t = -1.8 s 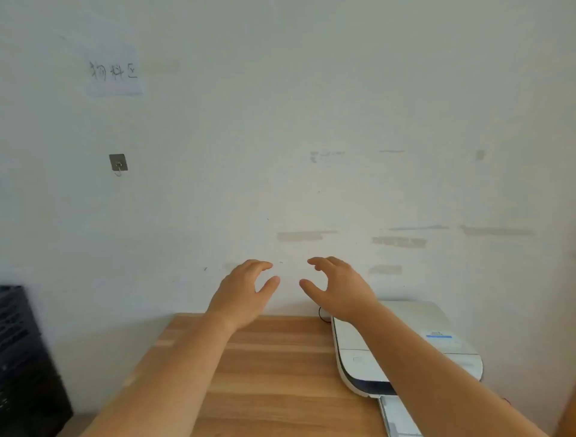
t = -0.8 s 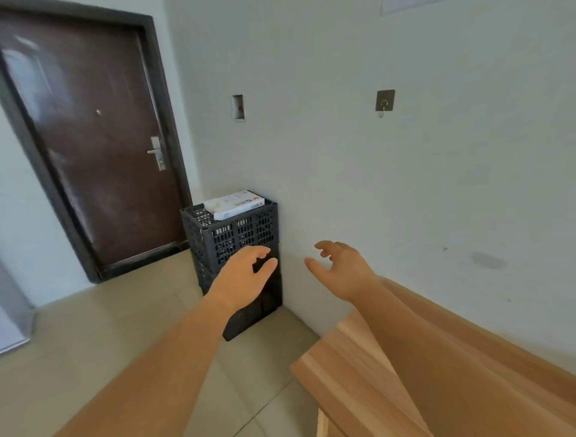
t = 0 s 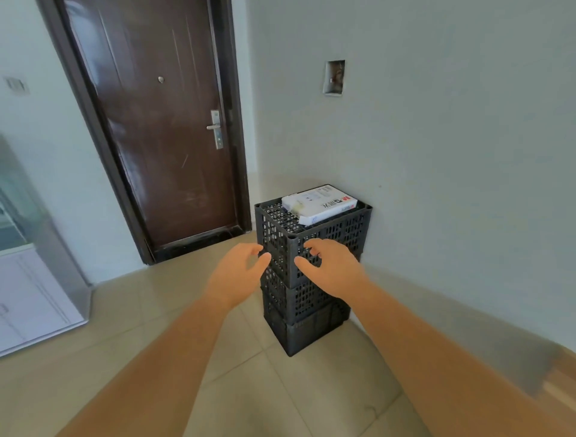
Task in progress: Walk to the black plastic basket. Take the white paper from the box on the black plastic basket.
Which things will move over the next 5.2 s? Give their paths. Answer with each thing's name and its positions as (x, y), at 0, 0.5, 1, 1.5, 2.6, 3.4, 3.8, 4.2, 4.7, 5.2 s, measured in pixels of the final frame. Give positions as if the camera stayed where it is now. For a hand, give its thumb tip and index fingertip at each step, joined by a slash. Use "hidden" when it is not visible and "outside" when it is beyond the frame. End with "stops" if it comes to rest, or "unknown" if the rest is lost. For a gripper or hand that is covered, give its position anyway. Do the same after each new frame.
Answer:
left hand: (268, 254)/(263, 248) (235, 193)/(231, 191) (246, 176)/(246, 175) (275, 181)/(279, 179) (298, 196)/(304, 195) (298, 195)/(303, 194) (294, 204)/(303, 199) (293, 210)/(304, 200) (292, 213)/(304, 204) (293, 197)/(297, 201)
right hand: (296, 256)/(304, 240) (256, 197)/(261, 191) (256, 179)/(265, 177) (279, 183)/(291, 179) (301, 200)/(311, 203) (300, 204)/(301, 207) (285, 215)/(286, 219) (298, 209)/(310, 204) (303, 222)/(317, 213) (299, 204)/(312, 198)

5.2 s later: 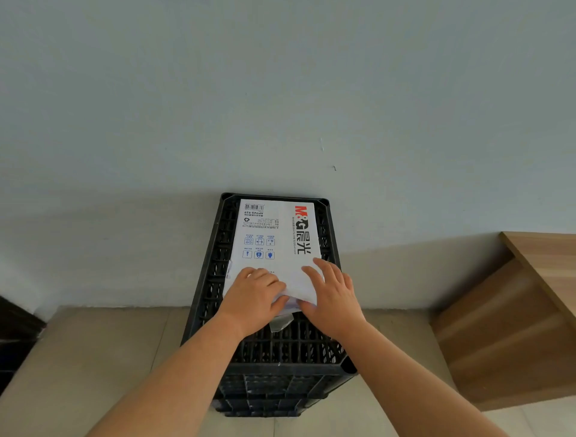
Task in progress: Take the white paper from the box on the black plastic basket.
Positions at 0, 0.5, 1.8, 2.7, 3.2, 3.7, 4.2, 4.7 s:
white paper sheets: hidden (286, 298) (279, 302) (278, 302) (273, 306) (275, 326) (272, 343) (279, 367)
left hand: (286, 296)/(282, 291) (274, 304)/(270, 301) (263, 297)/(267, 292) (259, 293)/(271, 283) (258, 319)/(267, 300) (252, 341)/(263, 333) (253, 371)/(263, 366) (274, 414)/(270, 386)
right hand: (299, 297)/(304, 266) (289, 273)/(297, 249) (290, 284)/(299, 257) (290, 287)/(298, 260) (291, 297)/(296, 269) (298, 318)/(302, 298) (312, 342)/(322, 333) (334, 382)/(330, 357)

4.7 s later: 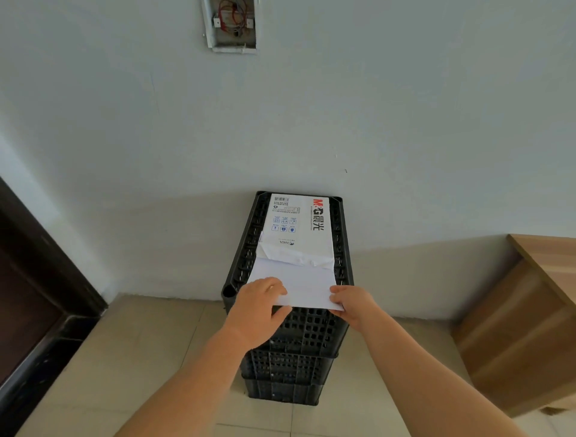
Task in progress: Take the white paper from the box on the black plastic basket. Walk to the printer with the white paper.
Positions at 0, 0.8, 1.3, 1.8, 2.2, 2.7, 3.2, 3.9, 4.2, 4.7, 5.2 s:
white paper sheets: (293, 284) (281, 337) (283, 274) (317, 247) (388, 235) outside outside hidden hidden hidden hidden
left hand: (288, 301)/(286, 290) (240, 353)/(252, 327) (236, 306)/(251, 271) (278, 278)/(284, 249) (342, 254)/(356, 232) (567, 313)/outside outside outside unknown
right hand: (332, 301)/(332, 291) (334, 363)/(325, 342) (325, 315)/(324, 282) (359, 290)/(359, 256) (422, 283)/(436, 253) outside outside unknown

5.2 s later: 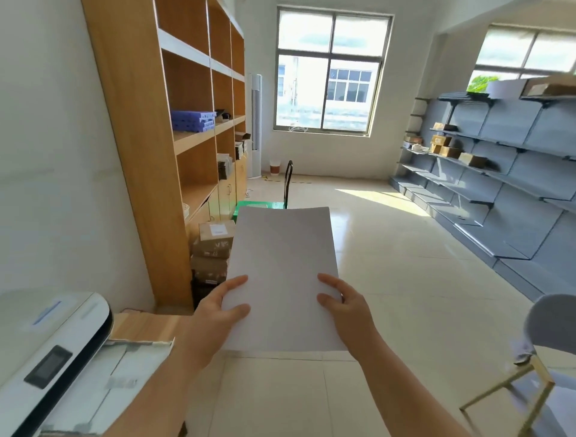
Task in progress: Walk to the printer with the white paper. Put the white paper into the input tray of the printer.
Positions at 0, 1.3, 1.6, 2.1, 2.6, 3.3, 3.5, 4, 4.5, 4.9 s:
white paper sheets: (284, 278) (43, 293) (56, 302) (81, 329) (130, 351) (152, 371) (148, 375) (134, 374) (124, 378) (116, 378)
left hand: (249, 303)/(248, 278) (38, 326)/(14, 311) (60, 331)/(31, 317) (81, 358)/(53, 349) (131, 379)/(106, 375) (159, 397)/(141, 399) (155, 406)/(134, 408) (132, 423)/(117, 420) (114, 426)/(110, 417) (97, 425)/(91, 419)
right hand: (320, 296)/(317, 275) (84, 276)/(69, 268) (87, 287)/(73, 279) (110, 305)/(95, 302) (149, 322)/(139, 324) (180, 343)/(168, 349) (177, 344)/(165, 351) (160, 343)/(149, 348) (147, 343)/(136, 350) (131, 343)/(120, 349)

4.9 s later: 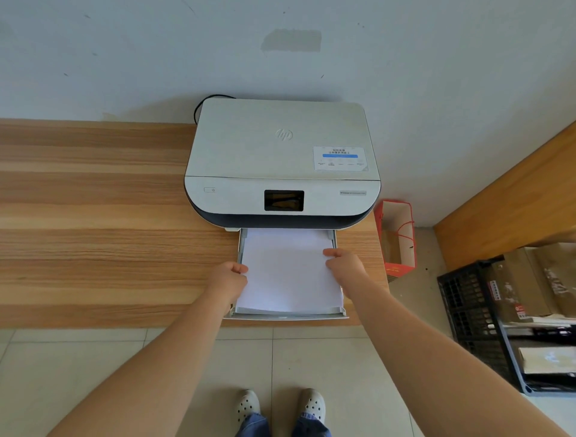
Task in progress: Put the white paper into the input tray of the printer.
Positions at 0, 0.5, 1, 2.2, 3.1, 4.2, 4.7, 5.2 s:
left hand: (239, 280)/(247, 269) (243, 276)/(245, 266) (259, 305)/(273, 275) (262, 305)/(279, 270) (262, 309)/(281, 269) (261, 306)/(280, 277) (259, 306)/(270, 287) (243, 264)/(233, 262)
right hand: (328, 264)/(322, 252) (333, 258)/(329, 248) (300, 302)/(291, 269) (300, 308)/(295, 264) (301, 311)/(297, 262) (300, 310)/(297, 266) (302, 311)/(300, 272) (333, 263)/(336, 266)

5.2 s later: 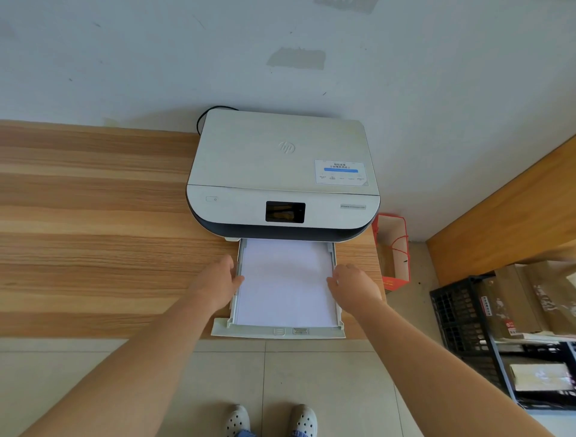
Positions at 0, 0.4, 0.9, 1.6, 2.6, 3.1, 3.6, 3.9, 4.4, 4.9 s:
white paper sheets: (285, 280) (285, 280) (285, 280) (285, 280) (285, 280) (285, 280) (285, 280) (286, 276) (287, 267) (287, 256)
printer input tray: (284, 289) (285, 288) (286, 290) (286, 289) (286, 289) (286, 288) (286, 288) (286, 283) (287, 274) (287, 260)
left hand: (243, 274)/(233, 272) (244, 270)/(237, 273) (238, 267)/(237, 279) (241, 267)/(241, 273) (240, 268)/(241, 269) (271, 306)/(263, 291) (265, 340)/(261, 298) (267, 326)/(260, 287) (269, 309)/(265, 263) (267, 280)/(266, 237)
right hand: (333, 276)/(335, 279) (334, 272)/(338, 277) (338, 272)/(336, 280) (336, 271)/(334, 278) (344, 281)/(336, 279) (302, 309)/(313, 298) (301, 338)/(301, 295) (303, 322)/(305, 281) (303, 306)/(309, 260) (303, 278)/(308, 234)

